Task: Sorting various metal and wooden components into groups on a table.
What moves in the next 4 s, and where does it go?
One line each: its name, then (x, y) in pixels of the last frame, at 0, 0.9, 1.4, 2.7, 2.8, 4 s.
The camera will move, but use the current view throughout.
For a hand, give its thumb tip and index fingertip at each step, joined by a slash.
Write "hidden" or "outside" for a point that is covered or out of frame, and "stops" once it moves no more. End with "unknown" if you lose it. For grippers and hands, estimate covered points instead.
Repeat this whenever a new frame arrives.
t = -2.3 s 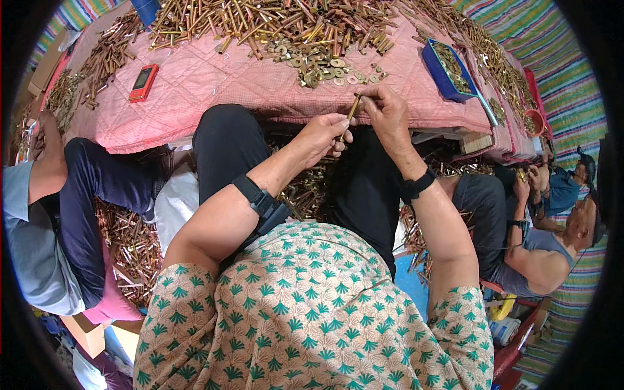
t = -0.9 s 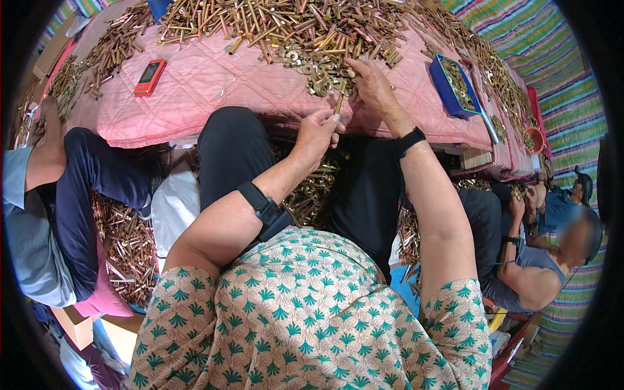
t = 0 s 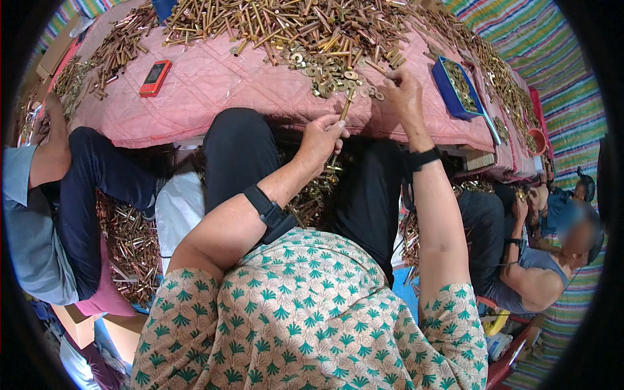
brass-colored bolt: (344, 110) (352, 119) (353, 130) (352, 131) (352, 131) (344, 130)
copper-colored metal sleeve: (378, 69) (387, 102) (369, 121) (364, 120) (364, 120) (358, 120)
flat metal washer: (349, 99) (364, 111) hidden hidden hidden hidden
left hand: (343, 123)/(348, 122) (345, 129)/(347, 123) (356, 131)/(358, 124) (350, 135)/(354, 132) (350, 135)/(354, 131) (344, 131)/(349, 125)
right hand: (385, 82)/(386, 78) (412, 93)/(406, 95) (384, 110)/(381, 113) (379, 108)/(377, 102) (379, 108)/(377, 102) (372, 104)/(380, 108)

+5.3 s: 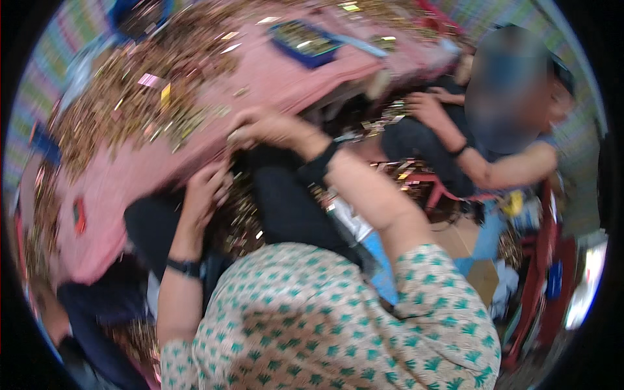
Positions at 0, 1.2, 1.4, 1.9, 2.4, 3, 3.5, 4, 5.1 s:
brass-colored bolt: hidden (242, 177) (246, 176) (249, 181) (251, 180) (257, 181) (261, 186) (272, 188) hidden
copper-colored metal sleeve: (228, 156) (247, 161) (251, 161) (255, 168) (256, 168) (262, 168) (265, 173) (277, 175) hidden
left hand: (224, 168)/(231, 167) (237, 177)/(241, 174) (241, 177)/(245, 176) (246, 177)/(250, 188) (249, 175)/(251, 187) (253, 176)/(256, 189) (257, 181)/(261, 193) unknown
right hand: (233, 138)/(232, 138) (256, 151)/(258, 149) (259, 152)/(256, 149) (262, 161)/(262, 158) (262, 157)/(266, 157) (272, 161)/(277, 156) (277, 164)/(281, 162) (280, 168)/(283, 163) (314, 158)/(313, 158)

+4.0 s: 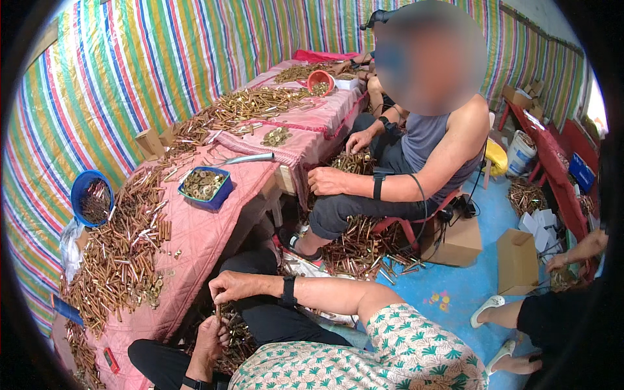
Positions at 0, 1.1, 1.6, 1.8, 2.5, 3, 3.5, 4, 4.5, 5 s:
right hand: (216, 305)/(219, 299) (232, 289)/(237, 287) (309, 326)/(322, 323) (177, 358)/(209, 366) (124, 202)/(128, 207) (216, 245)/(219, 243) (214, 258)/(215, 256) (217, 274)/(224, 270) stops

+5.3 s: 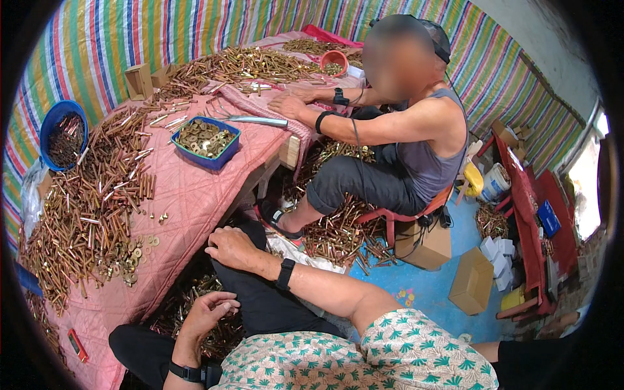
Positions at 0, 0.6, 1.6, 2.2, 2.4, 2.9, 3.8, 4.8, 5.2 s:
left hand: (230, 305)/(233, 298) (219, 297)/(222, 290) (219, 298)/(222, 291) (216, 297)/(218, 288) (216, 296)/(218, 288) (218, 292)/(221, 286) (180, 280)/(178, 270) (144, 277)/(142, 266) (136, 269)/(138, 262)
right hand: (208, 251)/(215, 245) (216, 225)/(219, 198) (281, 170)/(289, 164) (218, 265)/(210, 243) (217, 265)/(211, 243) (219, 260)/(214, 237) (219, 265)/(215, 242) (219, 267)/(213, 246) (221, 262)/(213, 242)

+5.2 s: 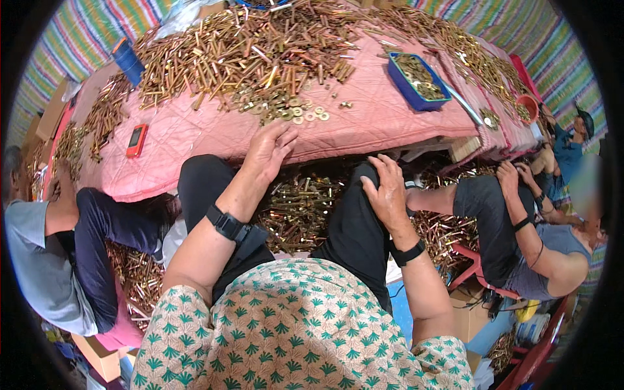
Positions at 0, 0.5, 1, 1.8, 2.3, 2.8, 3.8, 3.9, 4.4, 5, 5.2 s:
bunch of brass-colored bolts: hidden hidden (284, 73) (304, 78) (311, 90) (302, 91) (291, 81) stops
left hand: (283, 123)/(286, 120) (278, 105)/(278, 102) (295, 83)/(272, 78) (300, 93)/(292, 77) (304, 99)/(311, 87) (291, 117)/(295, 91) (299, 147)/(316, 127) (298, 146)/(315, 126) (291, 137)/(311, 118) (295, 136)/(315, 120) (298, 132)/(318, 117)
right hand: (366, 180)/(375, 160) (360, 178)/(366, 158) (352, 177)/(358, 157) (348, 176)/(354, 156) (339, 173)/(345, 153) (351, 112)/(362, 96) (330, 81)/(338, 65) (331, 82)/(333, 71) (332, 82)/(335, 79) (424, 215)/(426, 193) (443, 253)/(443, 230)

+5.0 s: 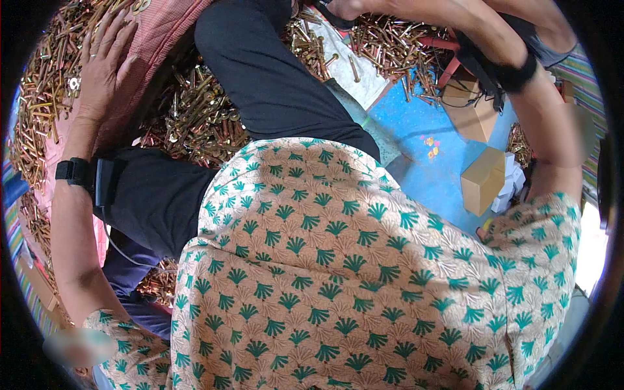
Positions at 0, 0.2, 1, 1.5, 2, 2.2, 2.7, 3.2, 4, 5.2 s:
left hand: (131, 51)/(134, 17) (132, 44)/(136, 12) (141, 54)/(130, 22) (142, 53)/(133, 22) (144, 53)/(136, 20) (141, 55)/(134, 24) (143, 54)/(135, 23) (143, 56)/(134, 24) (138, 58)/(126, 25) (132, 59)/(122, 24)
right hand: (358, 3)/outside (432, 44)/(403, 6) unknown

